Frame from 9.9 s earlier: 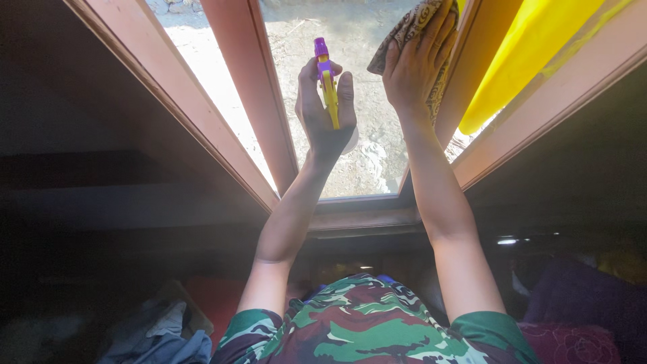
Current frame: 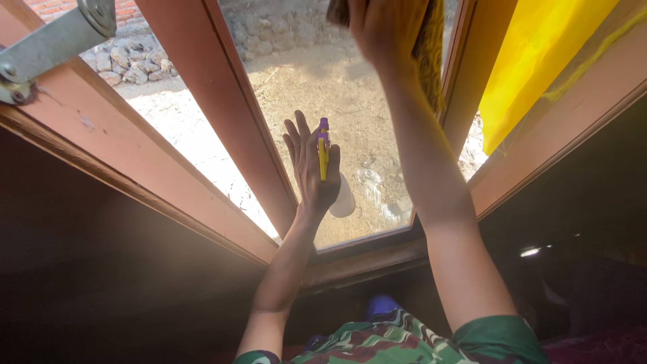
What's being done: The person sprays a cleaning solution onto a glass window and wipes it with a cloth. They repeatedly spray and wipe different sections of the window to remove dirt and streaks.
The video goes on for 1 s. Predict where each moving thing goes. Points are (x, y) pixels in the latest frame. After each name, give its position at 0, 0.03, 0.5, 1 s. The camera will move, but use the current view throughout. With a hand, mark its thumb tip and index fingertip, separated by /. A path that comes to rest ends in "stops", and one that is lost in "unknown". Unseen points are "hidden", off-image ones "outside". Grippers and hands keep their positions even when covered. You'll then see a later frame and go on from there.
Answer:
brown patterned cloth: hidden hidden (380, 32) (364, 42)

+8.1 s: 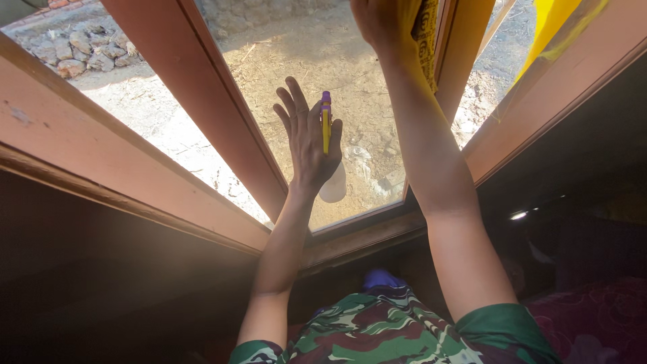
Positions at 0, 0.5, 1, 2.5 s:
spray bottle with yellow and purple trigger head: (327, 142) (327, 143) (316, 146) (313, 139)
brown patterned cloth: (417, 25) (412, 24) (402, 41) (408, 71)
left hand: (336, 118)/(325, 99) (338, 119)/(326, 99) (324, 125)/(306, 100) (321, 105)/(298, 100)
right hand: outside outside (355, 17)/outside (375, 65)/(385, 34)

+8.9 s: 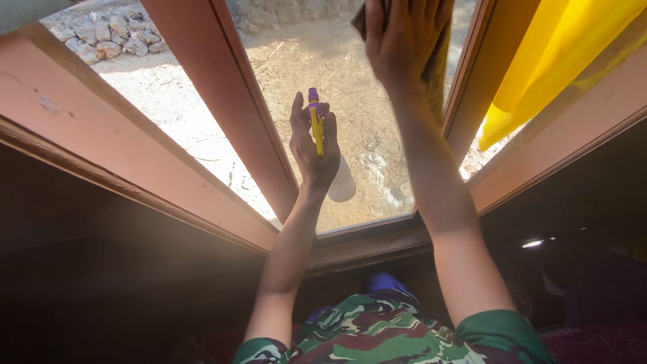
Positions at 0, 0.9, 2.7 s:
brown patterned cloth: (417, 35) hidden (454, 39)

